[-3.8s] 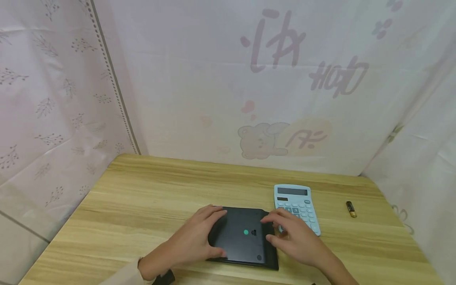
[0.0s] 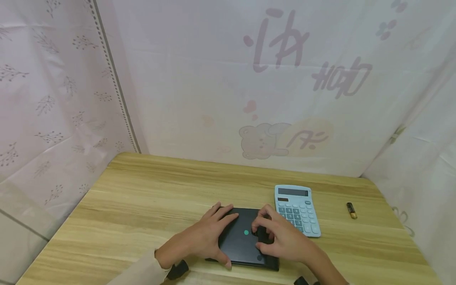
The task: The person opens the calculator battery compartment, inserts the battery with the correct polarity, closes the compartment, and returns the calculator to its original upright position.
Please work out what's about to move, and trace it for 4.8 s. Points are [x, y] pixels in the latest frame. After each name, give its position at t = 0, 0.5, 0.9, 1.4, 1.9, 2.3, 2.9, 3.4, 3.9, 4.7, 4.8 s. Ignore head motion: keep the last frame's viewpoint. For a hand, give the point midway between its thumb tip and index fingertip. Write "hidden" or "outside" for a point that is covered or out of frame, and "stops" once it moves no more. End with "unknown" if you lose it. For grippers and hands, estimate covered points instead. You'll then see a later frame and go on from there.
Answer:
black battery cover: [262, 234] [263, 233] [262, 232] [262, 232] [262, 233] [263, 232] [265, 231] [269, 229] [278, 229] [294, 226] [296, 227]
right hand: [261, 238] [262, 231] [264, 232] [264, 233] [264, 233] [265, 233] [267, 231] [272, 230] [282, 230] [297, 228] [298, 229]

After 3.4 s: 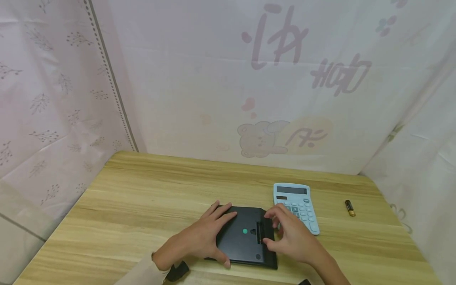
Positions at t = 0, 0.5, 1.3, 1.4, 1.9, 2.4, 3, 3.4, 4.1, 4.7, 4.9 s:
black battery cover: [268, 228] [277, 227] [293, 225] [295, 225] [309, 230] [326, 234] [338, 237] stops
right hand: [271, 229] [281, 228] [296, 227] [297, 227] [311, 233] [327, 237] [339, 238] stops

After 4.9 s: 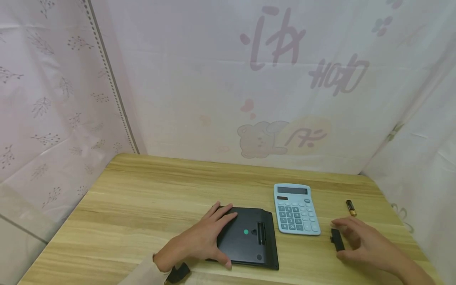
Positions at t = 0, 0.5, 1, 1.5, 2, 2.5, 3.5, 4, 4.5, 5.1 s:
black and gold battery: [351, 207] [351, 207] [351, 207] [351, 207] [351, 207] [351, 208] [353, 209] [354, 211] [350, 213] [342, 214]
right hand: [339, 238] [341, 232] [349, 222] [356, 212] [359, 207] [357, 207] [359, 209] [360, 210] [356, 214] [346, 214]

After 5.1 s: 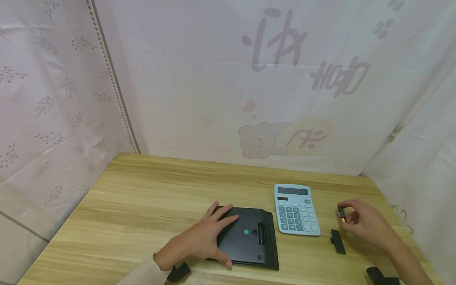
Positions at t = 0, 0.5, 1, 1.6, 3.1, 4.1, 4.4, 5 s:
black and gold battery: [342, 215] [332, 216] [324, 219] [315, 221] [283, 228] [266, 235] stops
right hand: [346, 215] [337, 218] [328, 221] [318, 222] [291, 228] [272, 234] [271, 235] [268, 233]

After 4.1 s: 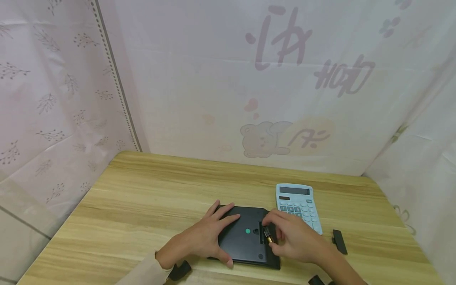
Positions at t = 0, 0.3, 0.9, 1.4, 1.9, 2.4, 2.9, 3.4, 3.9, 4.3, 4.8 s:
right hand: [274, 234] [272, 235] [270, 233] [269, 226] [271, 217] [270, 216] [268, 220] [268, 221] [268, 233] [269, 241] [268, 243]

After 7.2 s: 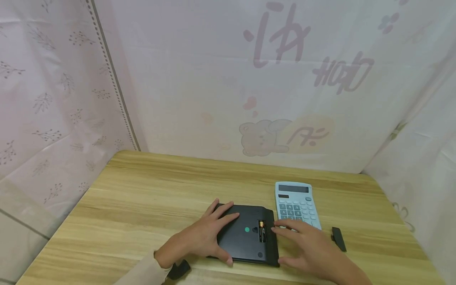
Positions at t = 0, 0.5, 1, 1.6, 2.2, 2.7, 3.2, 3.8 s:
black battery cover: [339, 239] [339, 239] [339, 239] [339, 239] [340, 240] [339, 241] [333, 239] [324, 238]
right hand: [281, 244] [304, 238] [326, 237] [340, 240] [341, 243] [340, 243] [334, 242] [324, 240]

